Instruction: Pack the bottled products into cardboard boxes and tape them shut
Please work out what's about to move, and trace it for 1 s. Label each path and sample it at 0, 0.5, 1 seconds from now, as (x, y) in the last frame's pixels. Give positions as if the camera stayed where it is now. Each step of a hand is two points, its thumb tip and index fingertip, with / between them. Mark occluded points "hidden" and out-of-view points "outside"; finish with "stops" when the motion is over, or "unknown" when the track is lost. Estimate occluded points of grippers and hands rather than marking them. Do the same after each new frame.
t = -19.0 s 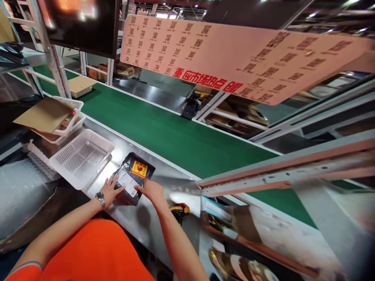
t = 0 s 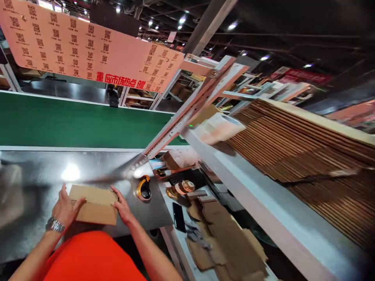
left hand: (82, 196)/(65, 184) (80, 199)/(71, 190) (79, 196)/(75, 187)
right hand: (112, 203)/(110, 188) (135, 188)/(143, 184) unknown

